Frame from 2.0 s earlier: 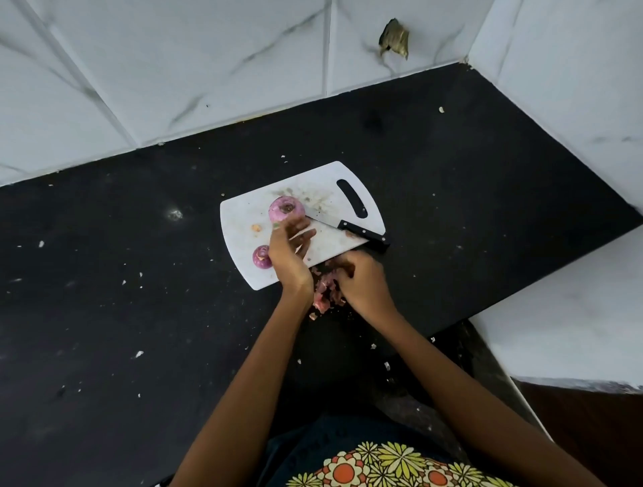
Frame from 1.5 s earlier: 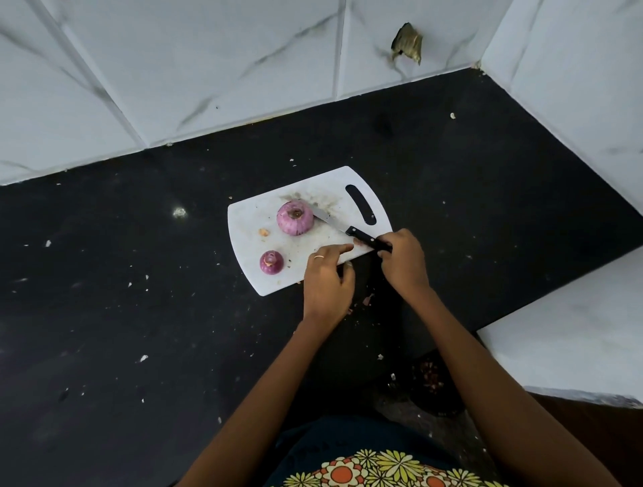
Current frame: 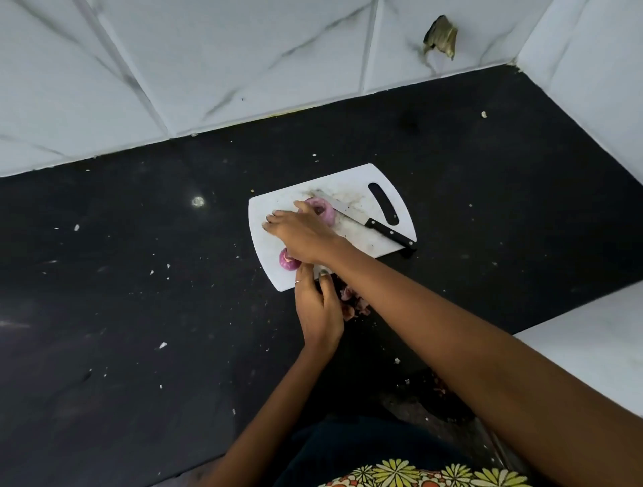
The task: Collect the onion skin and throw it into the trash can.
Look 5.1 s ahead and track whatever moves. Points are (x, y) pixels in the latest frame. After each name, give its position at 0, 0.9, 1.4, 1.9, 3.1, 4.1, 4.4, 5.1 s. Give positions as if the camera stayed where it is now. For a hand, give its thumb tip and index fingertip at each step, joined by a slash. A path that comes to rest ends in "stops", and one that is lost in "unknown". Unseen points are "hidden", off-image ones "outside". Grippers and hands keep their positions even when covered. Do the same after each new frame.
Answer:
pile of onion skins: (353, 303) (353, 303) (353, 303) hidden (359, 294) (372, 300) (382, 301) (405, 305)
left hand: (320, 272)/(323, 256) (308, 279)/(311, 258) (305, 272)/(303, 250) (336, 272)/(321, 249) (359, 290)/(336, 260) (379, 305)/(358, 270) (401, 294)/(372, 264) (320, 275)/(330, 252)
right hand: (288, 241)/(268, 224) (312, 255)/(299, 234) (343, 274)/(319, 260) (340, 281)/(332, 263) (378, 288)/(372, 270) (377, 291)/(362, 274) (428, 290)/(410, 278) (331, 318)/(339, 283)

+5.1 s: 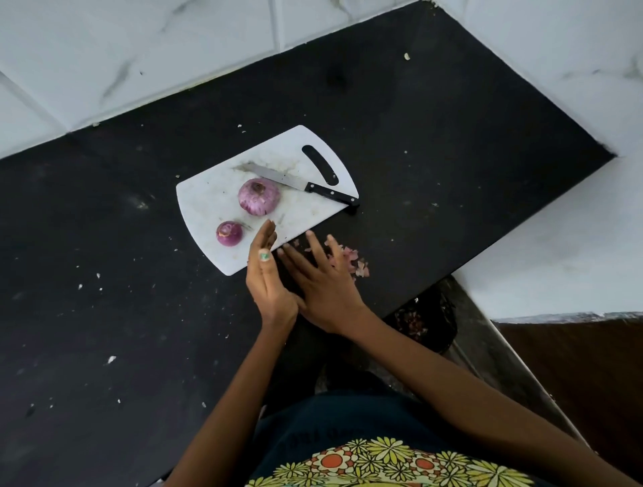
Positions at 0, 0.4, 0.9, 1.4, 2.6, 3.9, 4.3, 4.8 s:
pile of onion skins: (352, 261) (349, 259) (332, 250) (350, 270) (338, 262) (329, 253) (290, 252) (287, 252)
left hand: (260, 249)/(269, 224) (274, 244)/(282, 223) (299, 251)/(304, 228) (324, 242)/(328, 222) (284, 227)/(317, 217) (323, 226)/(323, 238) (285, 222)/(274, 235) (283, 223)/(270, 235)
right hand: (285, 291)/(289, 254) (293, 292)/(297, 257) (338, 248)/(338, 229) (374, 258)/(385, 247) (340, 281)/(332, 270) (330, 255)/(330, 253) (372, 230)/(370, 216) (339, 281)/(336, 270)

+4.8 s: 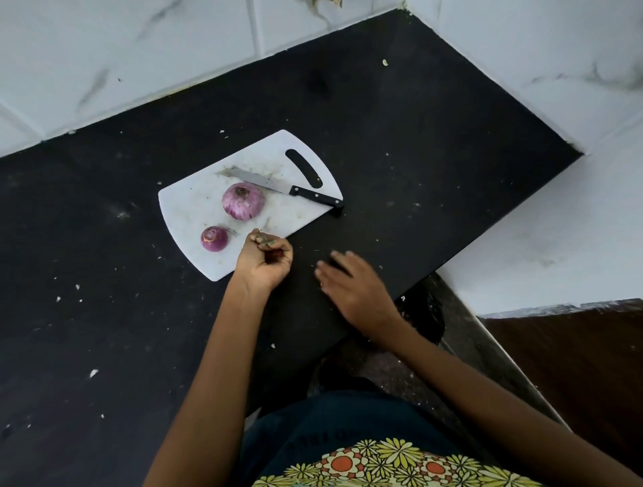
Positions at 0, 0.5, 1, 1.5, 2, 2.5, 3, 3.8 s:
pile of onion skins: (273, 256) (277, 255) (286, 255) (292, 258) (303, 260) (312, 260) (317, 251) (360, 252)
left hand: (268, 227)/(255, 238) (273, 227)/(260, 238) (282, 228)/(270, 239) (287, 229)/(276, 239) (298, 229)/(287, 241) (307, 231)/(297, 242) (311, 227)/(315, 233) (354, 230)/(369, 223)
right hand: (327, 282)/(323, 272) (311, 294)/(316, 254) (334, 256)/(373, 226) (359, 271)/(353, 262) (351, 303)/(352, 273) (360, 278)/(353, 282) (357, 235)/(361, 226) (386, 247)/(373, 227)

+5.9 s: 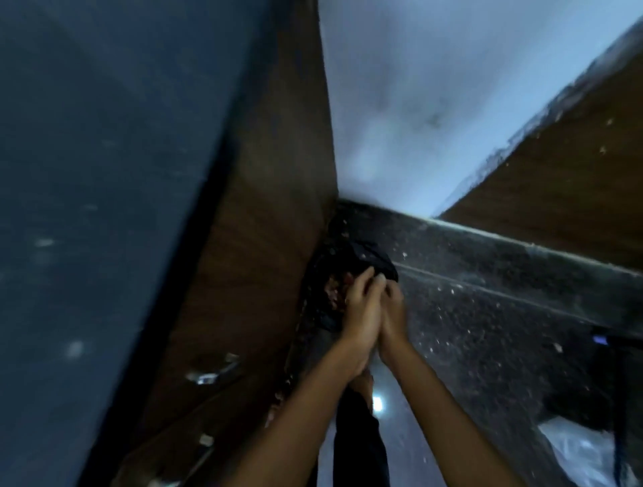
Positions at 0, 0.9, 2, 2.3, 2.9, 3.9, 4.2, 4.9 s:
small onion skin scraps: hidden hidden outside hidden hidden outside (276, 269) hidden
left hand: (379, 278)/(378, 271) outside outside outside outside outside (225, 268)/(281, 244) (357, 275)/(370, 276)
right hand: (373, 273)/(366, 274) outside (2, 439)/outside outside/(5, 478) outside outside (261, 280)/(250, 264) (366, 280)/(367, 279)

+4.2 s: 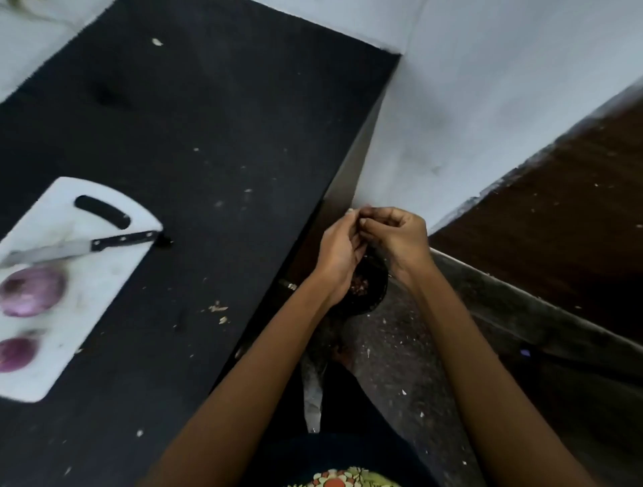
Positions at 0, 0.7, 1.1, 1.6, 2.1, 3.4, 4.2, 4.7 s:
large peeled red onion: (31, 290) (31, 290) (31, 290) (31, 290) (31, 290) (27, 290) outside outside
small peeled red onion: (15, 354) (15, 354) (15, 354) (15, 354) (15, 354) outside outside (2, 349)
left hand: (353, 214)/(371, 211) (367, 260)/(376, 262) (369, 261)/(368, 266) (386, 223)/(391, 218) (271, 73)/(289, 27) outside outside outside
right hand: (360, 225)/(360, 216) (370, 267)/(372, 265) (378, 262)/(373, 262) (395, 221)/(393, 215) (308, 64)/(291, 23) (16, 320)/(24, 269) outside outside

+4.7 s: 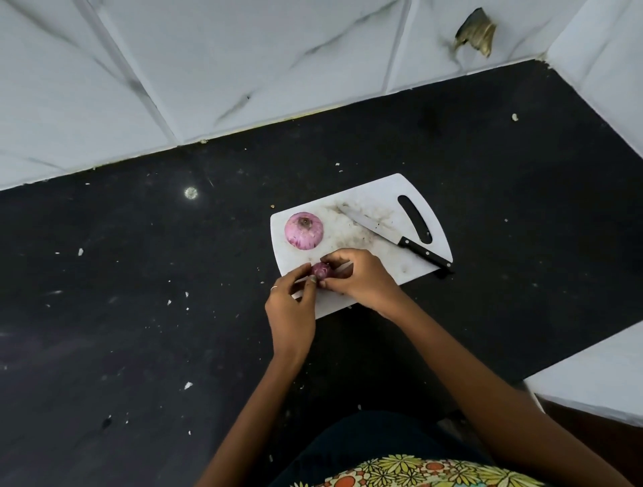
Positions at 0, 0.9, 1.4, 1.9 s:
black-handled knife: (403, 242) (403, 241) (375, 244) (369, 250)
left hand: (312, 278)/(309, 261) (404, 264)/(399, 248) (382, 256)/(390, 246) (375, 263)/(381, 245)
right hand: (321, 281)/(320, 261) (411, 250)/(408, 233) (379, 256)/(374, 254) (369, 257)/(371, 259)

